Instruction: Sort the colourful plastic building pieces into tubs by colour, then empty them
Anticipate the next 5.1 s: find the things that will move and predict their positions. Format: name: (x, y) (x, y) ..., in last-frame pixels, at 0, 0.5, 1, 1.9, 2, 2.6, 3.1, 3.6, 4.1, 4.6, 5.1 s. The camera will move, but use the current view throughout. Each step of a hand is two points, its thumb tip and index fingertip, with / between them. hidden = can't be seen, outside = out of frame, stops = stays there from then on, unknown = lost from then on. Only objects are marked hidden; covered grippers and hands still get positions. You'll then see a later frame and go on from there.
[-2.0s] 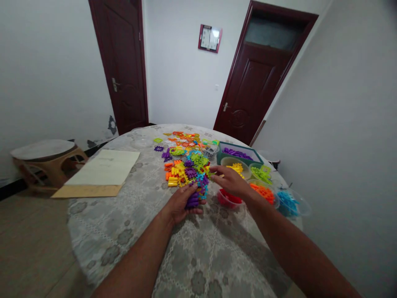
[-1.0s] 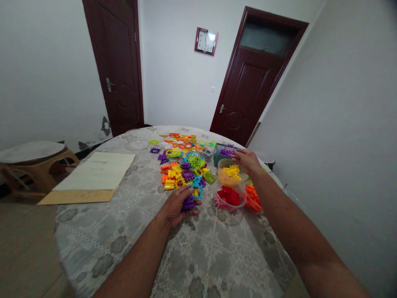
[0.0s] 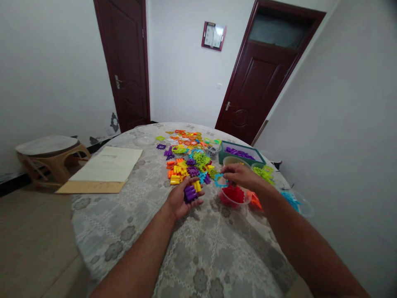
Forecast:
bunch of purple pieces: (190, 194) (191, 193) (197, 196) (195, 195) (195, 195) (195, 194) (199, 191) (197, 192) (200, 195) (201, 197) (198, 193)
blue toothed ring piece: (221, 180) (235, 151) (235, 151) (233, 148) (233, 148) (260, 160) (302, 197) (304, 200) hidden hidden hidden
small yellow peg block: (198, 187) (199, 186) (199, 186) (199, 187) (199, 187) (200, 186) (201, 182) (201, 183) (204, 186) (205, 186) (234, 165)
left hand: (191, 178)/(198, 179) (192, 183)/(198, 178) (197, 195)/(203, 176) (196, 194)/(199, 182) (196, 194)/(199, 182) (195, 193)/(198, 178) (198, 189)/(198, 174) (198, 187)/(199, 177) (199, 191)/(202, 179) (201, 194)/(208, 179) (200, 187)/(202, 181)
right hand: (224, 175)/(221, 173) (221, 172)/(216, 169) (195, 200)/(188, 190) unknown

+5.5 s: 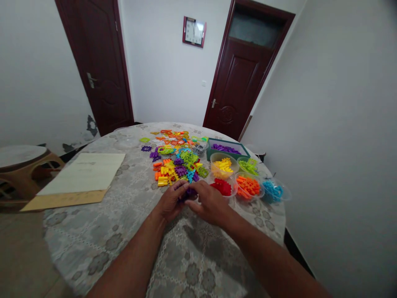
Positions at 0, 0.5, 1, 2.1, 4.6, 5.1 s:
bunch of purple pieces: (189, 194) (178, 189) (179, 191) hidden hidden hidden
left hand: (190, 185)/(189, 186) (176, 176)/(185, 178) (170, 175)/(186, 176) (150, 175)/(157, 174) (182, 172)/(179, 173) (178, 172)/(174, 174)
right hand: (190, 198)/(189, 188) (210, 175)/(207, 173) (208, 168)/(203, 165) (204, 169)/(199, 164) (187, 177)/(183, 173) (181, 182)/(174, 176)

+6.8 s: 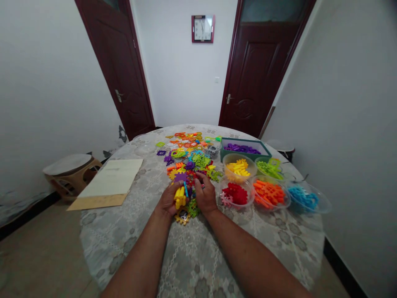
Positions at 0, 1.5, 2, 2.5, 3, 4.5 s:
purple gear piece: (181, 178) (187, 178) (194, 184) (206, 178) (222, 167) (238, 148)
flat blue piece: (185, 190) (193, 192) (198, 203) (196, 196) (192, 186) (314, 193)
long yellow peg block: (180, 198) (184, 200) (187, 206) (186, 203) (184, 196) (182, 193)
left hand: (184, 182)/(184, 181) (190, 181)/(188, 181) (198, 190)/(199, 185) (196, 189)/(195, 185) (190, 181)/(186, 179) (188, 181)/(186, 177)
right hand: (197, 180)/(195, 174) (236, 179)/(228, 171) (203, 190)/(200, 180) (211, 180)/(212, 175) (229, 165)/(226, 162) (321, 192)/(320, 184)

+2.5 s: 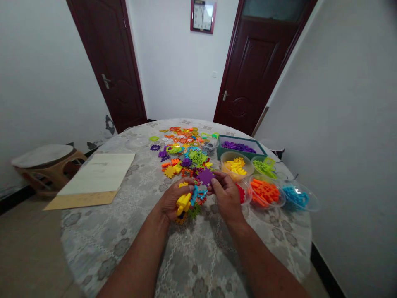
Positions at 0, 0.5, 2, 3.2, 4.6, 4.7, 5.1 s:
purple gear piece: (206, 176) (221, 165) (239, 146) hidden hidden hidden hidden
flat blue piece: (195, 195) (190, 184) (306, 193) hidden hidden hidden hidden
long yellow peg block: (184, 203) (181, 195) (179, 191) (178, 188) (228, 168) (233, 163) hidden
orange peg block: hidden hidden hidden (183, 182) (187, 185) (189, 186) (192, 187)
left hand: (195, 188)/(193, 183) (188, 179)/(183, 177) (186, 179)/(183, 175) (178, 177)/(179, 174) (182, 176)/(184, 172) (180, 174)/(186, 173) (179, 174)/(189, 175)
right hand: (211, 179)/(211, 174) (228, 164)/(225, 160) (313, 193)/(312, 185) (197, 183)/(193, 179) (226, 173)/(226, 170) (239, 169)/(238, 162) (213, 182)/(207, 175)

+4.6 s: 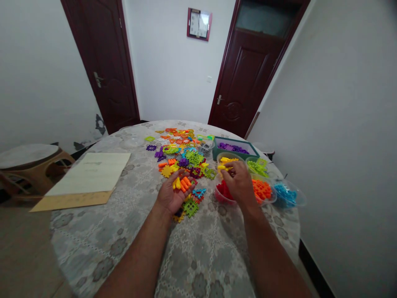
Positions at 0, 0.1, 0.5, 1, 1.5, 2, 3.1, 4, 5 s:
short yellow peg block: (177, 184) (177, 184) (179, 185) (186, 185) (197, 185) hidden hidden hidden hidden
orange peg block: (185, 184) (187, 185) (190, 185) (192, 193) (188, 186) (191, 185) (242, 169) hidden hidden
handful of green, yellow and red flat pieces: (190, 208) (190, 208) (190, 208) (190, 208) (190, 208) (190, 208) (190, 208) (190, 208) (188, 200)
left hand: (180, 175)/(182, 171) (178, 173)/(184, 172) (178, 173)/(187, 174) (185, 173)/(197, 173) (187, 185)/(190, 171) (190, 185)/(188, 172) (184, 177)/(183, 166) (175, 177)/(173, 172) (189, 211)/(192, 188)
right hand: (223, 171)/(222, 168) (235, 167)/(233, 161) (210, 180)/(205, 173) (188, 194)/(185, 183) (202, 190)/(194, 184) (232, 169)/(226, 162) (244, 172)/(239, 164) (212, 189)/(203, 179) (191, 190)/(190, 187)

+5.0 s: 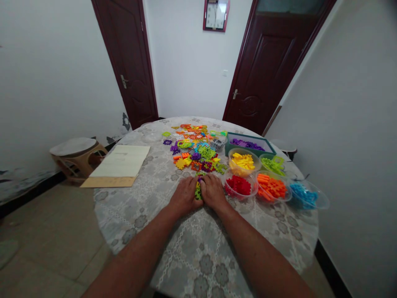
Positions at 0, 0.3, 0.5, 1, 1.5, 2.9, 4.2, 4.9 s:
handful of green, yellow and red flat pieces: (198, 190) (196, 192) (197, 191) (201, 194) (199, 189) (190, 177) (187, 175) (190, 179)
dark purple snowflake piece: hidden hidden hidden hidden hidden (193, 204) (211, 195) hidden
blue lattice piece: hidden hidden hidden hidden (205, 186) (198, 173) (194, 171) (198, 176)
left hand: (200, 200)/(203, 179) (198, 198)/(201, 185) (199, 199)/(204, 184) (202, 201)/(208, 182) (202, 196)/(204, 181) (197, 173)/(195, 171) (193, 173)/(190, 169) (198, 175)/(197, 170)
right hand: (202, 182)/(201, 179) (201, 183)/(198, 188) (202, 183)/(199, 183) (209, 180)/(205, 181) (208, 181)/(205, 178) (199, 179)/(197, 171) (220, 190)/(213, 190) (201, 174)/(199, 167)

